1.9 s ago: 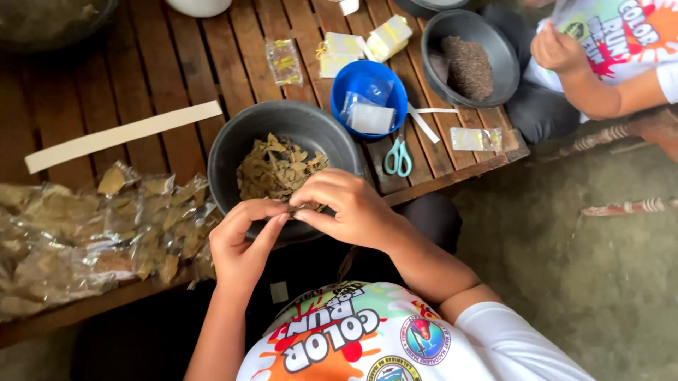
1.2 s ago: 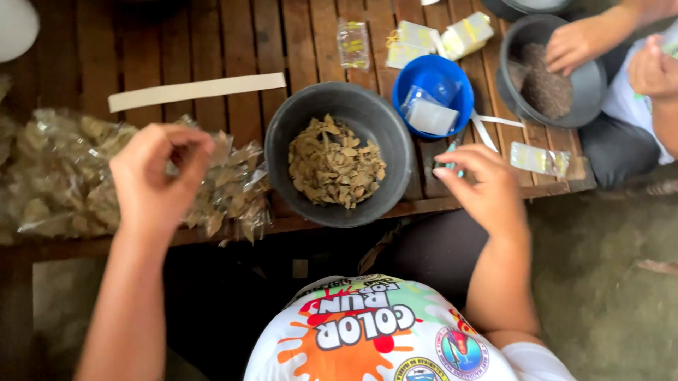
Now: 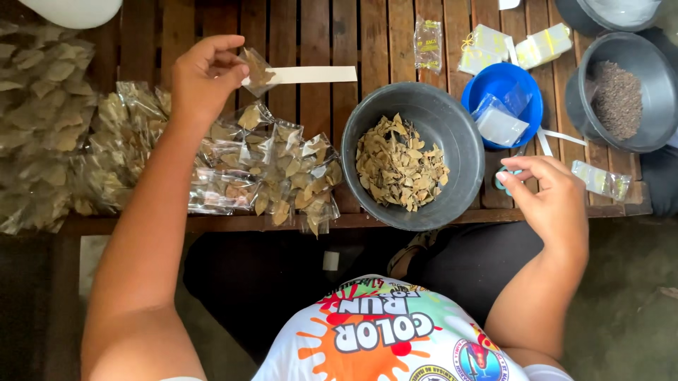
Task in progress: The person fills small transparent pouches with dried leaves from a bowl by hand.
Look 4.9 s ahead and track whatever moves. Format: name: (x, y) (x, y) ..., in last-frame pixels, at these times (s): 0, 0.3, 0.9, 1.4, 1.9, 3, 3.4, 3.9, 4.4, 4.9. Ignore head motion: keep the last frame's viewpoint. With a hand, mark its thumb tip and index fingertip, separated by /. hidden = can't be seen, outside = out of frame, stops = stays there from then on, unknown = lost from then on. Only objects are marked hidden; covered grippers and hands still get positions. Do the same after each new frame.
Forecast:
clear pouch of dried leaves: (256, 72) (243, 77) (220, 85) (210, 89) (216, 110) (180, 120) (180, 120) hidden hidden hidden
clear pouch of dried leaves: (252, 116) (252, 116) (252, 116) (252, 116) (252, 116) (252, 120) (252, 122) (264, 102) (257, 105) (259, 108)
left hand: (245, 70)/(242, 43) (233, 76)/(228, 39) (209, 77)/(213, 60) (184, 84)/(198, 74) (203, 97)/(204, 89) (132, 158)/(127, 132) (182, 140)/(179, 113) (249, 112)/(262, 111) (254, 115)/(221, 119) (237, 106)/(228, 115)
right hand: (503, 176)/(505, 164) (496, 185)/(498, 174) (494, 180)/(494, 168) (500, 183)/(499, 170) (494, 185)/(493, 170) (248, 124)/(255, 130) (260, 119)/(252, 115) (270, 116)/(252, 98) (269, 96)/(283, 93) (269, 97)/(278, 96)

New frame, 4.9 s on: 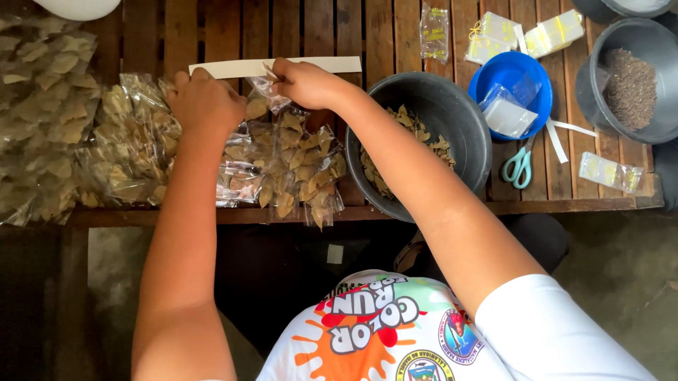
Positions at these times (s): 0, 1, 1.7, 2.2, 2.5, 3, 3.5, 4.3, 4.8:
clear pouch of dried leaves: (264, 98) (265, 97) (269, 93) (258, 99) (252, 93) (260, 101) (249, 128) (278, 117) (278, 117)
left hand: (242, 97)/(233, 105) (241, 116)/(249, 95) (255, 94)/(257, 89) (248, 89)/(244, 85) (228, 100)/(232, 76) (236, 104)/(244, 92) (230, 131)/(234, 121) (251, 104)/(270, 92) (420, 185)/(437, 175)
right hand: (274, 87)/(283, 85) (274, 89)/(282, 83) (276, 86)/(293, 82) (282, 120)/(283, 118) (280, 115)/(287, 106) (294, 93)/(285, 88) (294, 121)/(275, 122) (386, 73)/(364, 58) (505, 122)/(525, 93)

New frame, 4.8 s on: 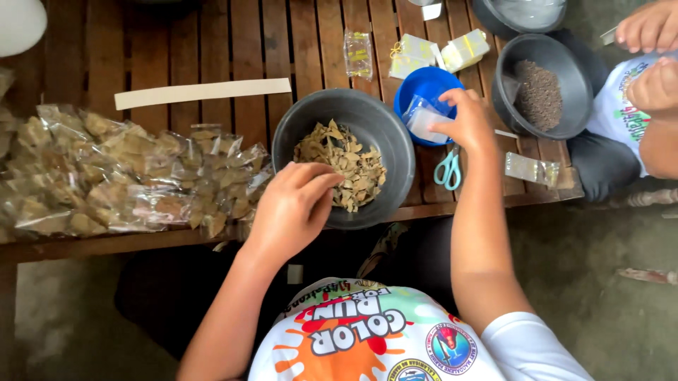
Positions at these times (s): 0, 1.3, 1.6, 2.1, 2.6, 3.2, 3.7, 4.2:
small transparent pouch: (431, 119) (353, 177) (346, 178) (344, 181) (344, 191) (352, 179) (355, 185) (360, 179)
left hand: (330, 190)/(345, 179) (350, 179)/(339, 182) (345, 177)/(330, 186) (346, 182)/(329, 189) (363, 204)/(350, 183) (348, 169)/(352, 167) (351, 174)/(354, 169) (362, 205)/(364, 160)
right hand: (428, 130)/(442, 102) (352, 181)/(354, 163) (355, 185)/(355, 171) (358, 189)/(355, 181) (352, 193)/(353, 193) (361, 192)/(354, 187) (357, 192)/(351, 193) (369, 188)/(363, 189)

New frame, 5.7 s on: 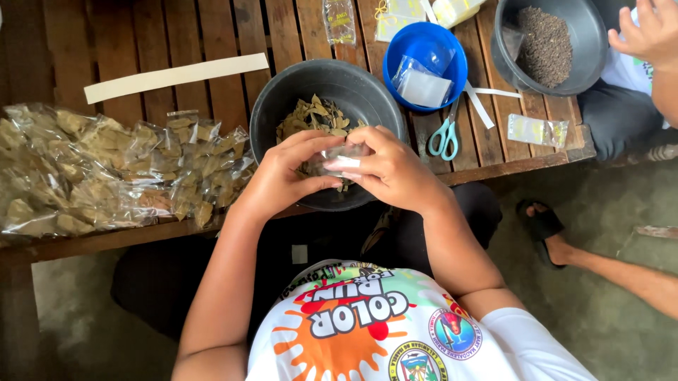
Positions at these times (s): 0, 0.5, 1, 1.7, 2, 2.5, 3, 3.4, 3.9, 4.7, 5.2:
small transparent pouch: (339, 160) (317, 154) (276, 161) (280, 162) (283, 159) (283, 158) (294, 158) (310, 157) (312, 162) (272, 157) (272, 158)
dried leaf piece: hidden hidden hidden hidden hidden (321, 149) (344, 154) (348, 146) (308, 168) (266, 164) (266, 165)
left hand: (344, 183)/(342, 140) (318, 171)/(319, 139) (285, 176)/(271, 143) (291, 177)/(278, 146) (293, 173)/(279, 143) (292, 171)/(279, 142) (301, 171)/(290, 140) (313, 169)/(304, 137) (314, 174)/(306, 141) (276, 169)/(259, 135) (277, 170)/(260, 136)
right hand: (340, 173)/(335, 168) (357, 158)/(347, 149) (338, 170)/(319, 119) (332, 140)/(330, 139) (305, 145)/(300, 144) (328, 157)/(325, 144) (338, 162)/(341, 154) (351, 152)/(348, 135) (338, 154)/(339, 140) (336, 160)/(320, 129) (330, 152)/(319, 149)

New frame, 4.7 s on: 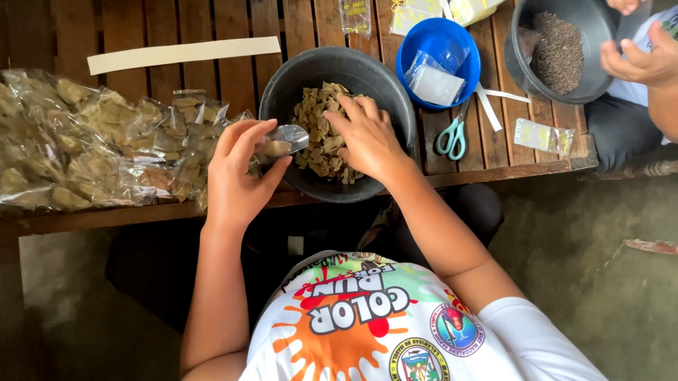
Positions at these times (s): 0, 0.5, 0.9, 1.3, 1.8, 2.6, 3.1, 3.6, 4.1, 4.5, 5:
small transparent pouch: (282, 142) (282, 143) (286, 145) (287, 145) (294, 146) (318, 150) (277, 129) (286, 136) (320, 151) (314, 146) (313, 152)
dried leaf piece: hidden hidden hidden hidden (340, 132) (326, 147) (277, 134) (287, 141) (323, 153) (313, 150) hidden
dried leaf piece: hidden hidden hidden hidden hidden hidden hidden (355, 141) (342, 138) hidden hidden
left hand: (285, 154)/(271, 118) (286, 156)/(272, 119) (287, 156)/(276, 122) (289, 157)/(277, 121) (296, 161)/(285, 124) (325, 167)/(310, 128) (288, 147)/(261, 114) (296, 153)/(272, 120) (328, 165)/(312, 128) (321, 159)/(300, 125) (324, 159)/(306, 127)
right hand: (343, 151)/(329, 118) (338, 142)/(327, 138) (357, 128)/(346, 110) (353, 142)/(351, 131) (347, 131)/(348, 127) (330, 139)/(333, 131) (357, 132)/(353, 133) (361, 139)/(360, 138) (345, 139)/(351, 129) (337, 141)/(334, 132) (327, 162)/(318, 150)

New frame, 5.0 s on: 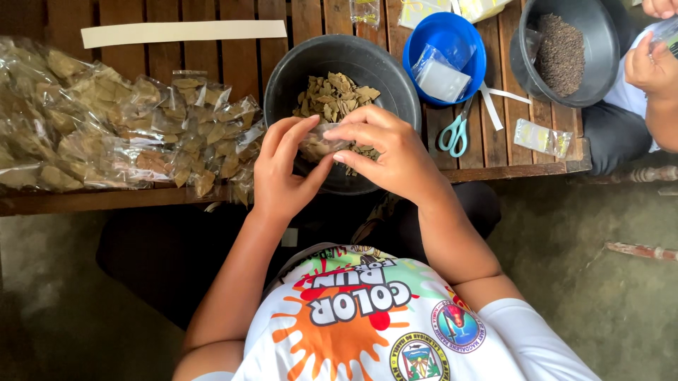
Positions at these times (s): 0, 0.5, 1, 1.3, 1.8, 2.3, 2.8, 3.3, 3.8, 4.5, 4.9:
small transparent pouch: (321, 141) (321, 143) (323, 148) (331, 160) (331, 160) (330, 158) (346, 151) (184, 90) (179, 55) (134, 83) (134, 92)
empty transparent pouch: hidden hidden hidden hidden hidden hidden hidden (444, 77) (474, 58) (435, 99) (428, 107)
left hand: (331, 149)/(315, 115) (332, 151)/(317, 117) (337, 157)/(321, 119) (327, 150)/(330, 135) (324, 145)/(328, 142) (322, 141)/(327, 140) (334, 159)/(334, 127) (157, 88)/(153, 81) (162, 51)/(162, 45) (133, 69)/(132, 62) (116, 101)/(120, 75)
right hand: (336, 152)/(327, 139) (330, 156)/(327, 140) (335, 158)/(324, 140) (340, 156)/(331, 150) (343, 164)/(340, 160) (341, 164)/(337, 162) (355, 149)/(349, 127) (444, 88)/(455, 62) (490, 65)/(489, 62) (451, 103)/(448, 100) (440, 111)/(436, 107)

